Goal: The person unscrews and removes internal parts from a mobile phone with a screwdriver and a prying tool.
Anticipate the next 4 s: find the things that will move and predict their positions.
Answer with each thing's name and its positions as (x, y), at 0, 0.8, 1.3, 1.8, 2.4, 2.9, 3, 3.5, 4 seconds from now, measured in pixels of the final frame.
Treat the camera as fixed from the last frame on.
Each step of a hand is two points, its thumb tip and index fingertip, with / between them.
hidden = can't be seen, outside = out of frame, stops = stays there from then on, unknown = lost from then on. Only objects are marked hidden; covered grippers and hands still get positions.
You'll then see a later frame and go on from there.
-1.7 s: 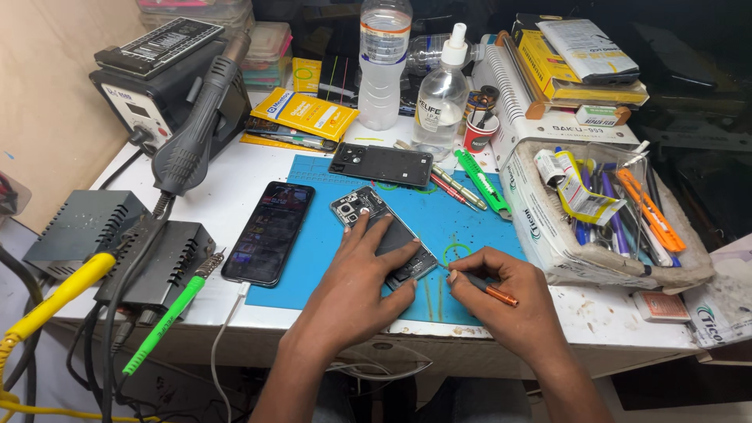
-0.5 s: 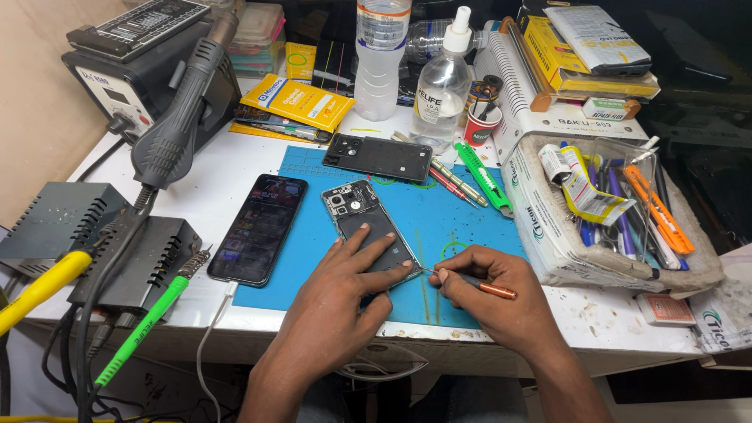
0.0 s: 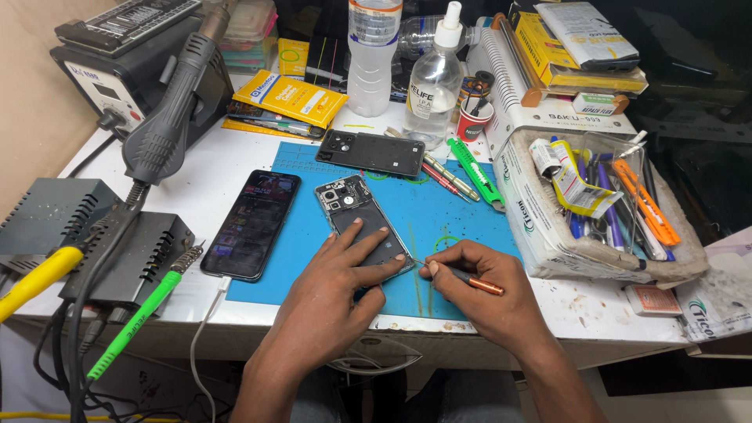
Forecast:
black precision tool with copper end: (466, 278) (468, 268) (438, 281) (515, 231) (572, 267) (494, 281) (473, 281) stops
left hand: (376, 295)/(399, 264) (377, 296)/(399, 266) (377, 297)/(397, 266) (394, 283)/(393, 249) (508, 225)/(512, 250) (400, 247)/(400, 215) (402, 264)/(399, 233) stops
right hand: (436, 272)/(429, 268) (436, 258)/(427, 245) (414, 268)/(419, 251) (472, 219)/(496, 219) (522, 229)/(535, 225) (460, 269)/(461, 261) (440, 270)/(439, 268) (438, 274)/(440, 277) (437, 272)/(439, 274)

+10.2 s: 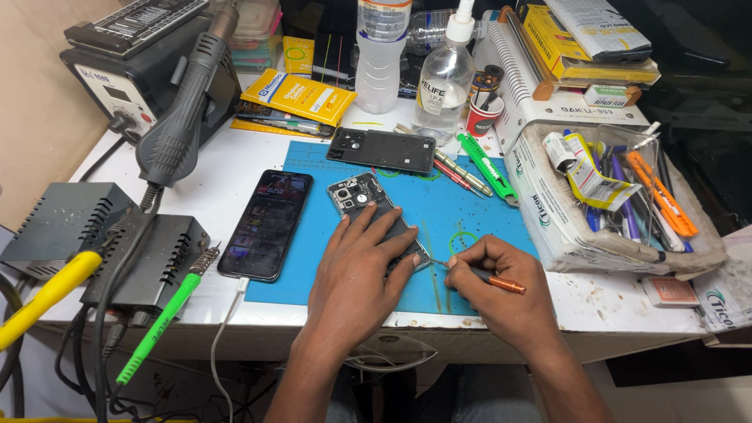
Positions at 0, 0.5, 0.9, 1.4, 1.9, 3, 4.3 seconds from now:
opened phone with exposed internals: (377, 226) (378, 225) (379, 225) (377, 225) (376, 225) (377, 226) (395, 226)
black precision tool with copper end: (486, 278) (488, 278) (488, 279) (485, 278) (484, 278) (513, 274) (489, 285)
left hand: (416, 262)/(411, 233) (418, 260)/(412, 233) (418, 259)/(412, 232) (417, 261)/(412, 233) (416, 260)/(411, 233) (416, 263)/(413, 233) (420, 270)/(429, 239)
right hand: (454, 267)/(456, 269) (455, 267)/(457, 269) (453, 267)/(454, 268) (453, 266)/(454, 267) (452, 267)/(454, 267) (473, 247)/(487, 245) (458, 275)/(458, 278)

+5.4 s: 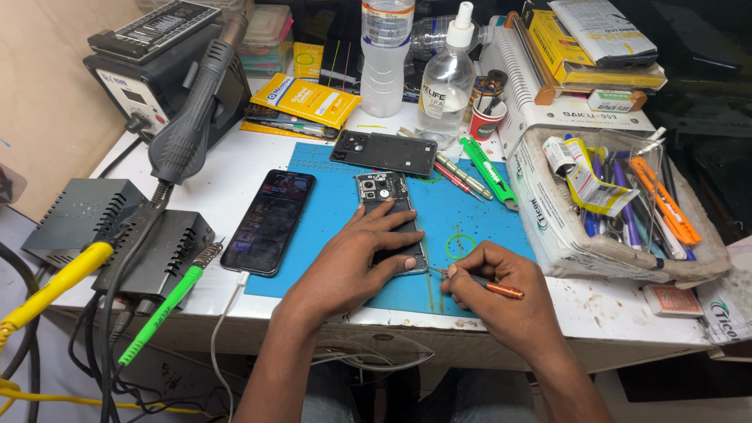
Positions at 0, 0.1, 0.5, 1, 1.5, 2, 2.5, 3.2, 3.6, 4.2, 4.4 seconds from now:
black precision tool with copper end: (484, 284) (483, 283) (484, 284) (484, 283) (485, 282) (490, 280) (454, 293) stops
left hand: (414, 267)/(423, 237) (414, 267)/(423, 238) (413, 265)/(423, 236) (414, 267)/(422, 237) (414, 267)/(422, 237) (421, 241)/(376, 200) (405, 243)/(393, 199) stops
right hand: (453, 273)/(453, 277) (453, 274)/(452, 275) (453, 273)/(451, 277) (453, 273)/(452, 276) (454, 271)/(454, 275) (459, 266)/(457, 268) (417, 286)/(418, 284) stops

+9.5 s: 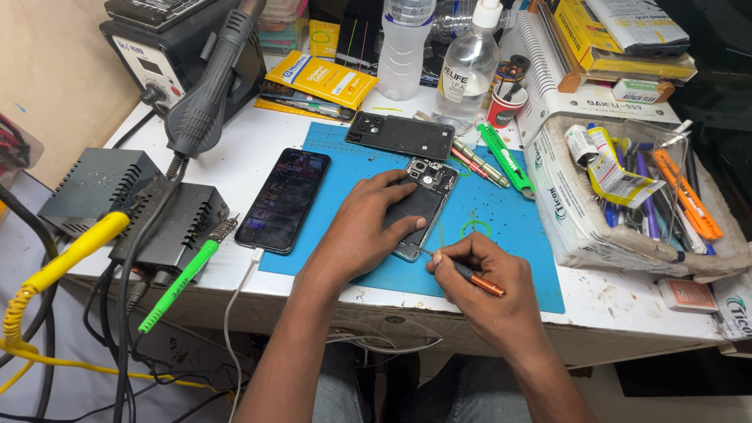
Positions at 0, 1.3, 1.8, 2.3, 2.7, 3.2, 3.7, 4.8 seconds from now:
black precision tool with copper end: (469, 276) (470, 278) (470, 278) (470, 279) (469, 278) (469, 268) (508, 242) (475, 278)
left hand: (421, 225)/(411, 183) (421, 226)/(409, 185) (420, 226)/(410, 185) (420, 226)/(410, 185) (421, 225)/(409, 185) (420, 227)/(410, 186) (425, 226)/(435, 198) (400, 234)/(394, 205)
right hand: (438, 262)/(438, 263) (439, 263)/(439, 266) (436, 264)/(438, 267) (437, 266)/(438, 265) (437, 264)/(441, 268) (439, 255)/(427, 239) (468, 232)/(451, 221) (445, 272)/(441, 267)

